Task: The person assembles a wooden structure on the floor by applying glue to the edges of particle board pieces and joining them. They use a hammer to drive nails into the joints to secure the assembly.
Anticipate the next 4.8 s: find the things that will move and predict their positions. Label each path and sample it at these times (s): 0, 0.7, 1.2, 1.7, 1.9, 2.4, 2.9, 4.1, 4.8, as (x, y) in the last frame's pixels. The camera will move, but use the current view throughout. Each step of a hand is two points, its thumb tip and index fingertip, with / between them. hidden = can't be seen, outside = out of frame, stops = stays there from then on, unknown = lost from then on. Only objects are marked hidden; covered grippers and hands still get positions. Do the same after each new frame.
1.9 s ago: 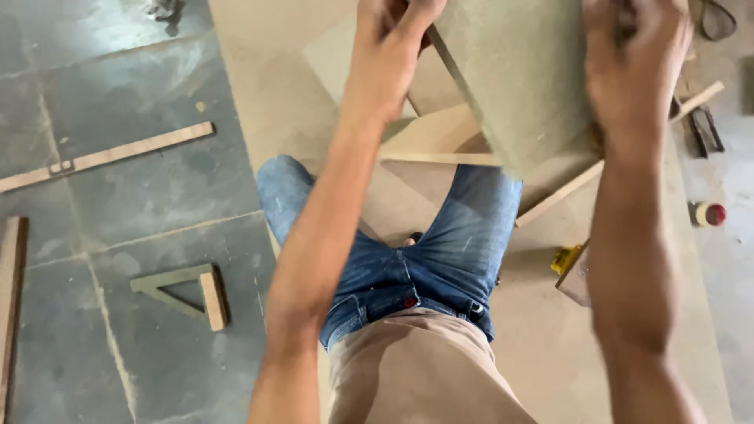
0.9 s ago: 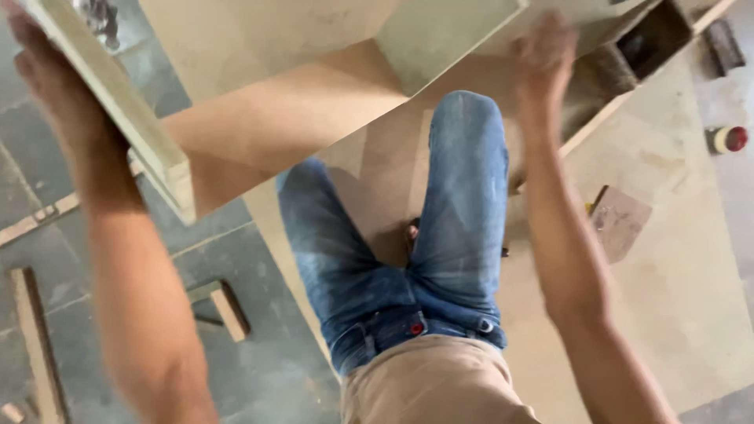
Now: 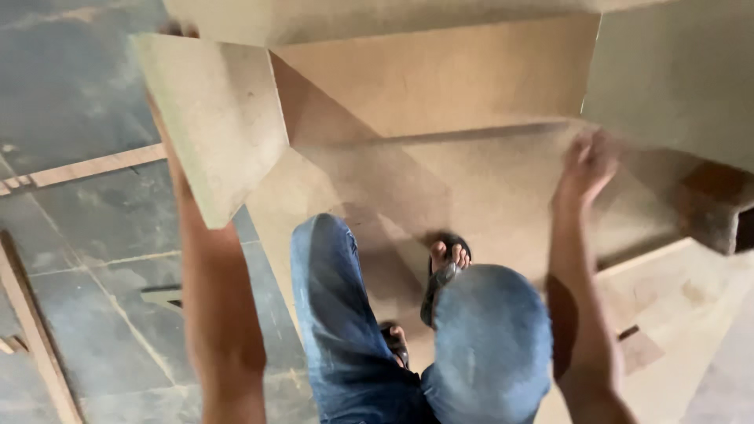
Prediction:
U-shaped particle board assembly: (430, 82) (336, 54) stops
left hand: (180, 88)/(201, 90) (203, 221)/(229, 232) (227, 173)/(206, 165) (229, 128)/(215, 111) (233, 127)/(218, 109) (234, 127)/(219, 109) (230, 135)/(212, 116) (237, 138)/(214, 118) (349, 130)/(341, 121)
right hand: (582, 141)/(585, 149) (451, 168)/(448, 151) (343, 156)/(334, 143) (234, 63)/(225, 49) (223, 67)/(216, 51) (255, 112)/(234, 101) (201, 86)/(160, 80) (168, 63)/(131, 38) (436, 35)/outside

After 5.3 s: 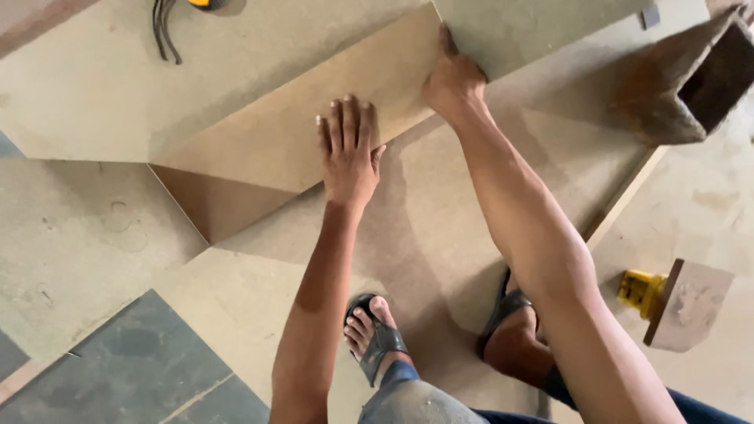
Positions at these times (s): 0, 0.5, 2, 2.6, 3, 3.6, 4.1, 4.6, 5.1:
brown rectangular board with nails: (35, 21) (35, 21) (35, 21) (35, 21) outside hidden hidden outside (293, 162)
left hand: (381, 142)/(365, 100) (372, 139)/(353, 96) (224, 183)/(181, 163) (173, 28)/(51, 8) (217, 73)/(98, 58) (221, 77)/(103, 61) (201, 74)/(85, 57) (183, 141)/(203, 122) (256, 330)/(255, 291)
right hand: (439, 77)/(447, 21) (512, 109)/(508, 90) (541, 30)/outside outside outside unknown

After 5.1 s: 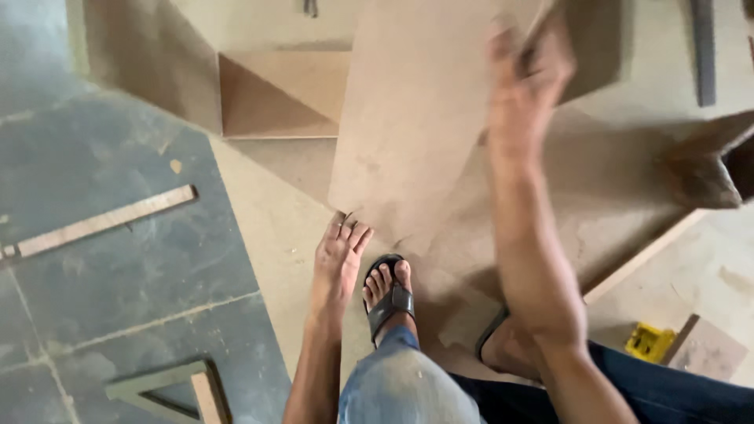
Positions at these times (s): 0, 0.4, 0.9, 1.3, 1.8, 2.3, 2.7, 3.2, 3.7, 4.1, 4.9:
brown rectangular board with nails: (418, 106) (396, 119) (353, 125) stops
small stained board lid: (709, 351) (709, 351) (709, 351) (709, 351) (709, 351) (709, 351) outside (690, 242) (720, 221) (665, 264) (630, 249)
yellow glue tub: (650, 343) (650, 343) (650, 343) (650, 343) (650, 343) (650, 343) (650, 343) (612, 228) (618, 203) (595, 191) (595, 191)
thin pale wooden strip: (646, 256) (646, 256) (646, 256) (646, 256) (646, 256) (646, 256) (646, 256) outside (724, 213) stops
left hand: (338, 244)/(342, 218) (301, 229)/(299, 230) (271, 198)/(270, 191) (277, 198)/(278, 197) (386, 224)/(383, 210) (434, 223)/(435, 210) (442, 221)/(441, 207) (525, 231)/(526, 218) (549, 197)/(555, 192) (464, 223)/(469, 195) (460, 211)/(468, 180)
right hand: (493, 39)/(493, 34) (432, 107)/(430, 107) (398, 154)/(396, 156) (388, 165)/(393, 177) (417, 228)/(423, 223) (703, 246)/(718, 233) (700, 337)/(678, 333) (635, 220)/(634, 211) (656, 228)/(676, 191) (581, 262)/(659, 231) (598, 235)/(615, 204)

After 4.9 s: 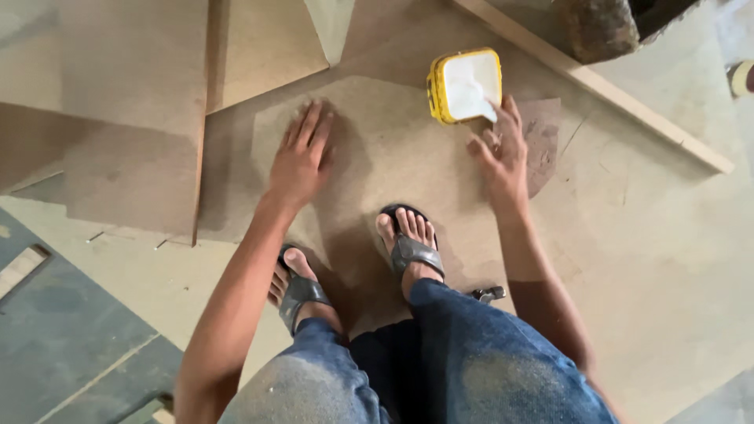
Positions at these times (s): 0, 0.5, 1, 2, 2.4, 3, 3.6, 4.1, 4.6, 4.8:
left hand: (334, 147)/(331, 109) (135, 217)/(113, 205) (103, 199)/(80, 208) (107, 191)/(88, 198) stops
right hand: (473, 139)/(489, 100) (394, 152)/(371, 113) outside outside outside outside outside outside outside outside

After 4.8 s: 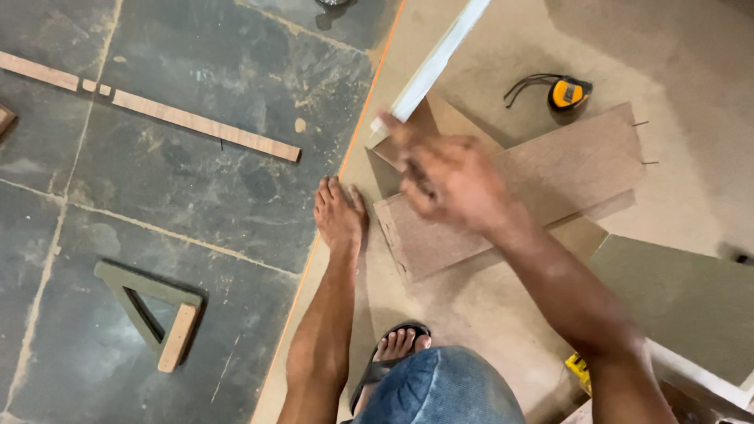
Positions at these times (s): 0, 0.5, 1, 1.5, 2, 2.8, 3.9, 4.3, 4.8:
left hand: (353, 189)/(333, 178) (344, 182)/(329, 176) (514, 212)/(531, 194) (519, 245)/(548, 230) (523, 244)/(551, 228) (522, 241)/(553, 227) (519, 235)/(549, 225) (522, 236)/(552, 225) (518, 233)/(547, 222)
right hand: (408, 162)/(382, 111) (586, 199)/(564, 144) (736, 301)/outside (712, 296)/outside (746, 293)/(733, 264) (722, 312)/(742, 275) outside outside (747, 278)/outside

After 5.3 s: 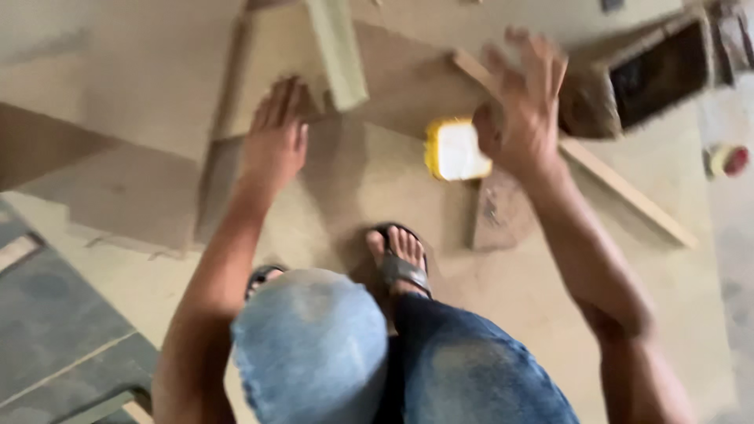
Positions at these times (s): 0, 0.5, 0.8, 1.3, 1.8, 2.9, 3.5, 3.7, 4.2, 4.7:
left hand: (299, 127)/(296, 90) (320, 192)/(317, 157) (320, 193)/(317, 160) (317, 190)/(313, 157) (298, 188)/(292, 154) (287, 147)/(266, 111) (287, 151)/(267, 105) (287, 149)/(269, 103) (282, 145)/(263, 101) (284, 142)/(263, 98)
right hand: (488, 101)/(489, 60) (446, 211)/(472, 161) (458, 214)/(477, 175) (454, 225)/(451, 197) (371, 76)/outside (376, 23)/outside (404, 87)/(336, 55) (390, 39)/outside (395, 95)/(334, 82) (401, 145)/(345, 128)

